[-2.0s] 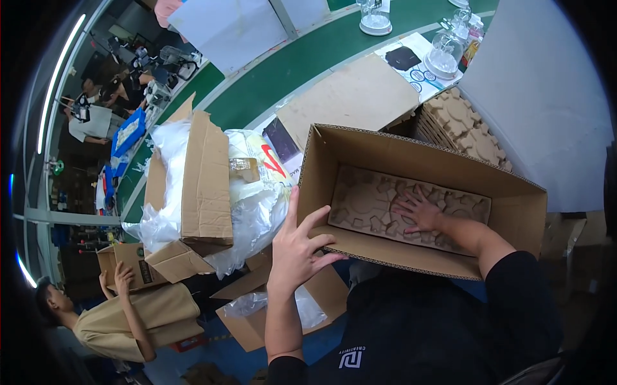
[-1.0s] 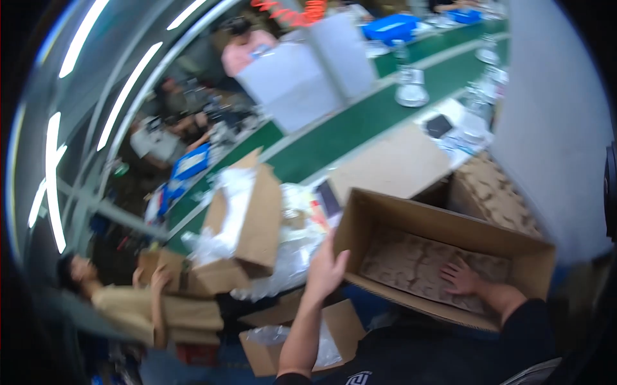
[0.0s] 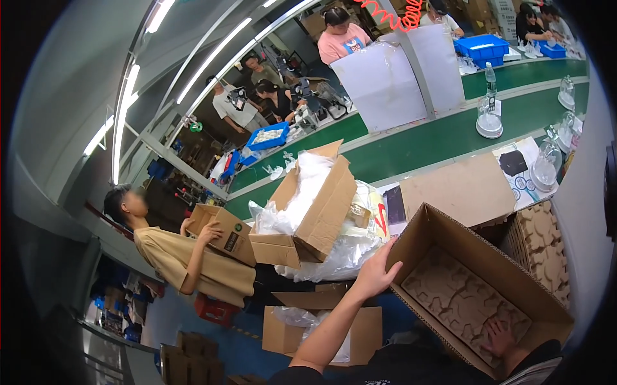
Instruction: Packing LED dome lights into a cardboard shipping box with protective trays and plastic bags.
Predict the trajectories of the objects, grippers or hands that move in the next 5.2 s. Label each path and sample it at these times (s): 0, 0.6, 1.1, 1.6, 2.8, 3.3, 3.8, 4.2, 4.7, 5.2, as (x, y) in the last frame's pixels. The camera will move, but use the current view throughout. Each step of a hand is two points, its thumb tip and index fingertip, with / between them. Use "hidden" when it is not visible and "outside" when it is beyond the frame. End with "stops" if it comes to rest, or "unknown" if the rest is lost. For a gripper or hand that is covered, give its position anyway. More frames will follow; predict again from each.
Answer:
long open cardboard shipping box: (474, 289) (480, 283) (474, 295) (479, 300) (483, 316) (484, 312) (482, 302) (486, 298) (492, 301) (485, 304)
molded pulp tray: (463, 306) (468, 298) (465, 304) (482, 304) stops
LED dome light with tag: (489, 118) (489, 118) (489, 118) (489, 118) (475, 124) (474, 134) (458, 157) stops
clear plastic bag: hidden hidden hidden hidden hidden hidden hidden hidden (336, 333) (322, 335)
left hand: (401, 262)/(395, 236) (401, 260)/(395, 235) (396, 263)/(390, 239) (410, 239)/(418, 213) (473, 108)/(471, 101) (468, 117)/(466, 110) (452, 138)/(452, 132) (369, 314)/(376, 319) (352, 349)/(347, 344) (308, 328)/(309, 327)
right hand: (482, 345)/(488, 324) (481, 329)/(488, 310) (470, 334)/(477, 315) (507, 294)/(500, 275) (532, 296)/(537, 294) (532, 289)/(539, 286) (536, 294)/(546, 272) (526, 343)/(533, 325) (514, 343)/(518, 327) (504, 353)/(510, 333)

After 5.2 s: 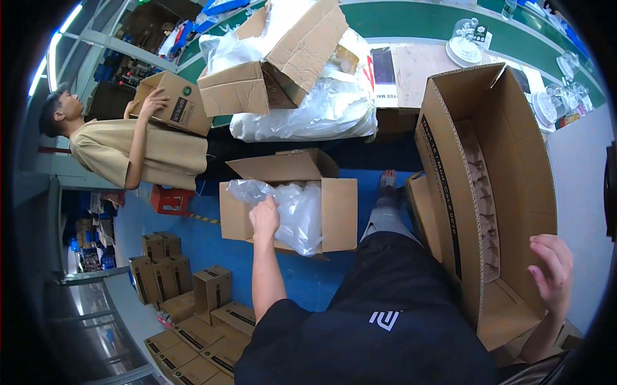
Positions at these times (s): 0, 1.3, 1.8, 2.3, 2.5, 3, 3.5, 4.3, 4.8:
clear plastic bag: (287, 214) (289, 226) (554, 186) (546, 178) (526, 182) (520, 215) (519, 205) (512, 252) (518, 209)
left hand: (271, 205)/(271, 204) (309, 100)/(308, 107) (469, 187)/(509, 112) (509, 75)/(516, 85) (530, 95)/(543, 102) (556, 130)/(573, 144) (548, 142)/(560, 133) (492, 141)/(487, 134) (536, 87)/(542, 86)
right hand: (528, 269)/(537, 246) (361, 235)/(331, 185) unknown

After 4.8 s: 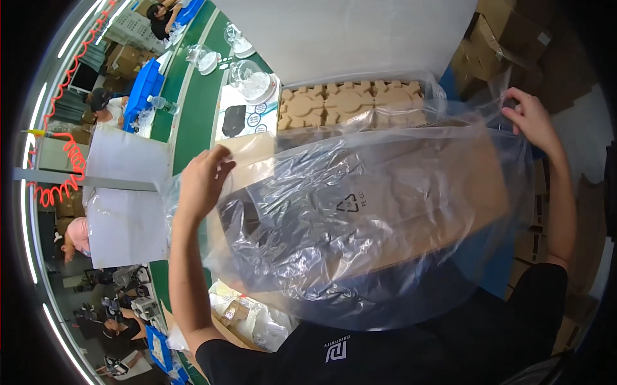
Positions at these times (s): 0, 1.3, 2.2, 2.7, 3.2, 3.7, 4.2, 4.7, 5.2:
clear plastic bag: (357, 212) (362, 207) (365, 202) (357, 204) (355, 206) (358, 204) (362, 203) (366, 199) (369, 201)
left hand: (229, 165)/(225, 157) (328, 233)/(332, 203) (319, 238)/(320, 236) (273, 227)/(277, 209) (283, 221)/(281, 225) (309, 243)/(308, 236) (295, 222)/(295, 206) (296, 220)/(298, 218) (304, 217)/(305, 205)
right hand: (507, 110)/(505, 101) (430, 200)/(399, 168) (350, 205)/(334, 197) (351, 196)/(341, 179) (351, 196)/(341, 179) (341, 198)/(327, 185) (354, 217)/(338, 211) (338, 236)/(333, 228) (359, 218)/(351, 226)

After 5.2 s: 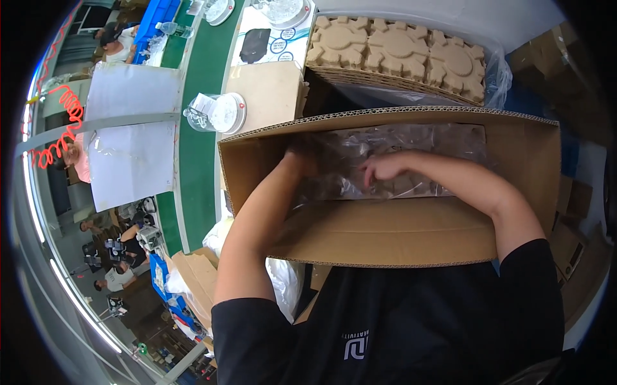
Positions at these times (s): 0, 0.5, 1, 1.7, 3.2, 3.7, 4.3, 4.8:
left hand: (317, 166)/(320, 151) (333, 192)/(335, 155) (332, 171)/(338, 146) (347, 168)/(348, 145) (360, 203)/(365, 198) (340, 202)/(348, 192) (326, 166)/(319, 161) (325, 157)/(315, 133)
right hand: (378, 180)/(368, 186) (375, 166)/(360, 155) (419, 166)/(410, 160) (445, 167)/(445, 165) (467, 192)/(464, 183) (476, 196)/(470, 194) (458, 163)/(446, 143) (461, 140)/(458, 132)

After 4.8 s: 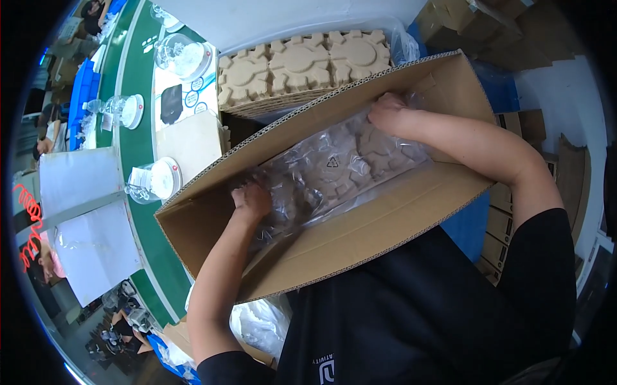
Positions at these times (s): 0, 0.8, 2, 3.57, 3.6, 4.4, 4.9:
LED dome light with tag: (154, 181) (154, 181) (148, 198) (140, 311) (141, 311) (236, 266) (281, 202)
clear plastic bag: (332, 173) (328, 172) (332, 217) (332, 217) (332, 217) (326, 177) (345, 175)
left hand: (267, 189)/(251, 170) (288, 224)/(284, 201) (133, 192)/(124, 186) (81, 307)/(82, 289) (84, 309)/(85, 289) (124, 276)/(123, 271) (213, 197)/(216, 186)
right hand: (389, 126)/(385, 120) (388, 165)/(379, 162) (354, 187)/(328, 162) (282, 253)/(250, 225) (291, 237)/(269, 218) (295, 163)/(285, 154) (287, 171)/(276, 166)

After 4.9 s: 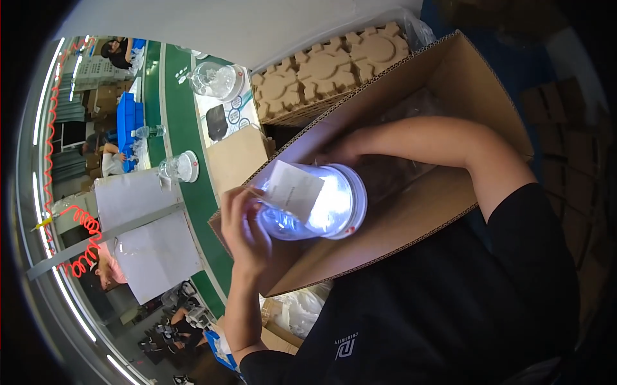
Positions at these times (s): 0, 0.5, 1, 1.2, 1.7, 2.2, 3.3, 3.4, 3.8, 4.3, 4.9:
LED dome light with tag: (310, 202) (315, 197) (317, 195) (314, 194) (306, 201) (309, 200) (311, 203) (312, 202) (295, 216) (294, 217) (312, 202)
clear plastic bag: (384, 171) (375, 173) (381, 176) (372, 161) (371, 162) (371, 162) (376, 173) (377, 172) (377, 163) stops
left hand: (253, 202)/(255, 193) (278, 200)/(280, 188) (287, 192)/(285, 185) (288, 199)/(286, 190) (285, 213)/(286, 202) (295, 211)/(296, 201) (316, 209)/(305, 198) (316, 209)/(303, 198) (280, 228)/(272, 209) (281, 225)/(273, 205) (299, 209)/(300, 211)
right hand: (329, 173)/(320, 168) (336, 161)/(315, 160) (358, 190)/(357, 180) (371, 215)/(362, 209) (380, 200)/(364, 216) (382, 199)/(366, 216) (353, 196)/(346, 183) (352, 201)/(345, 187) (361, 192)/(350, 176) (373, 152)/(348, 135) (462, 75)/(454, 22)

